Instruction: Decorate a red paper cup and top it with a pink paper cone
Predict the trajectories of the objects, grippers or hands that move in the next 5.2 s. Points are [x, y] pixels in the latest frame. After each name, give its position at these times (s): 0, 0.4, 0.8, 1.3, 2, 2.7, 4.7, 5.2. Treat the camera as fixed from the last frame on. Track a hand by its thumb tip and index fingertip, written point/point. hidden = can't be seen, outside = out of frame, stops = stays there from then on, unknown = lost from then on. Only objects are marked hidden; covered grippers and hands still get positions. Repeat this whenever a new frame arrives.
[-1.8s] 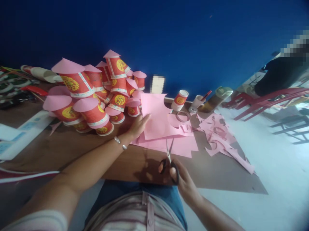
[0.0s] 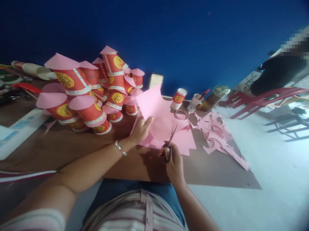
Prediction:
black-handled scissors: [169, 144] [169, 144] [169, 144] [169, 144] [168, 141] [168, 136] [169, 142] [169, 143]
pink paper sheet with traced circle: [159, 122] [159, 122] [158, 121] [157, 121] [155, 118] [153, 116] hidden hidden
left hand: [156, 116]/[153, 124] [154, 115]/[155, 116] [153, 114]/[154, 116] [152, 113]/[153, 116] [150, 111]/[150, 113] [148, 111]/[148, 109] unknown
right hand: [166, 146]/[164, 144] [167, 146]/[163, 145] [165, 146]/[163, 146] [166, 147]/[163, 147] [166, 145]/[164, 145] [166, 141]/[164, 140] [168, 145]/[168, 151] [170, 148]/[167, 150]

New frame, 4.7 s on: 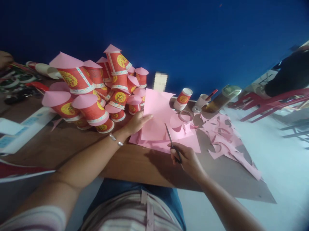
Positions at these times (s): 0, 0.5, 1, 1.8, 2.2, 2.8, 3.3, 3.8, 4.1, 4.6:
black-handled scissors: [172, 144] [172, 145] [171, 146] [170, 147] [170, 147] [169, 148] stops
pink paper sheet with traced circle: hidden hidden [159, 122] [161, 125] [161, 125] [162, 126] stops
right hand: [170, 147]/[170, 153] [172, 150]/[169, 153] [170, 152]/[168, 153] [170, 153]/[167, 155] [169, 154]/[166, 156] [168, 155]/[166, 157] [168, 156]/[169, 161] stops

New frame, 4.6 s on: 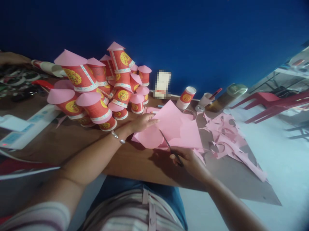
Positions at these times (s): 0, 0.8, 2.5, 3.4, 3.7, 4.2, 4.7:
black-handled scissors: [170, 148] [169, 148] [174, 146] [176, 142] stops
left hand: [162, 122]/[154, 125] [163, 125]/[156, 127] [159, 111]/[162, 120] [169, 126]/[168, 121] stops
right hand: [172, 156]/[172, 161] [171, 157]/[169, 160] [171, 148]/[173, 157] [171, 146]/[169, 145] stops

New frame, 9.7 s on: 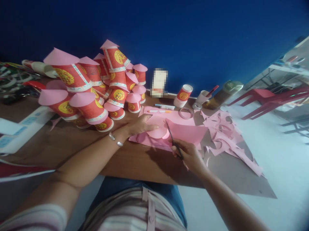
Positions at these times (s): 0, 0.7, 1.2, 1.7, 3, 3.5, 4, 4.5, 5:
pink paper sheet with traced circle: [162, 128] [161, 127] [158, 127] [155, 126] [154, 129] [153, 129] stops
left hand: [160, 128]/[160, 122] [161, 127]/[160, 122] [161, 128]/[160, 125] [160, 122]/[158, 123] [161, 123]/[151, 127] [161, 123]/[157, 126] [162, 125]/[149, 127] [162, 124]/[148, 127] [162, 125]/[152, 129]

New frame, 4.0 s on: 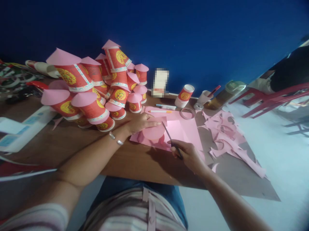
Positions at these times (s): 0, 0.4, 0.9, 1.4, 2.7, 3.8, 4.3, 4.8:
right hand: [170, 147]/[166, 147] [171, 148]/[166, 145] [169, 147]/[166, 148] [168, 149]/[167, 150] [169, 150]/[169, 152] [173, 152]/[171, 157] [170, 152]/[168, 154] [170, 152]/[169, 155]

